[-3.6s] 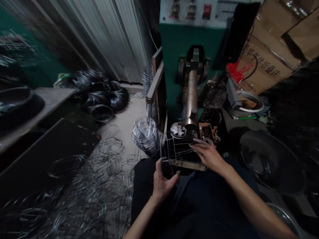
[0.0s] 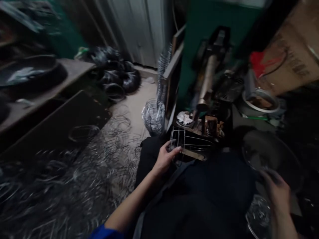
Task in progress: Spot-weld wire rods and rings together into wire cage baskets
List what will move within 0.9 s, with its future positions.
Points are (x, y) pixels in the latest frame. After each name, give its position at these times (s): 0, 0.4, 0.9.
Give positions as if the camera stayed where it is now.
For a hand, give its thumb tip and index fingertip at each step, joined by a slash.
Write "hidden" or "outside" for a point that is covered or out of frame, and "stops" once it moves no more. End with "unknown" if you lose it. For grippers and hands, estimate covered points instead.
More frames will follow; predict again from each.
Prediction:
wire cage basket: (190, 143) (188, 139) (183, 131)
left hand: (180, 148)/(177, 141) (180, 142)/(176, 137) (175, 135)/(171, 130)
right hand: (254, 165)/(251, 161) (205, 141)/(200, 138) (200, 131)/(194, 129)

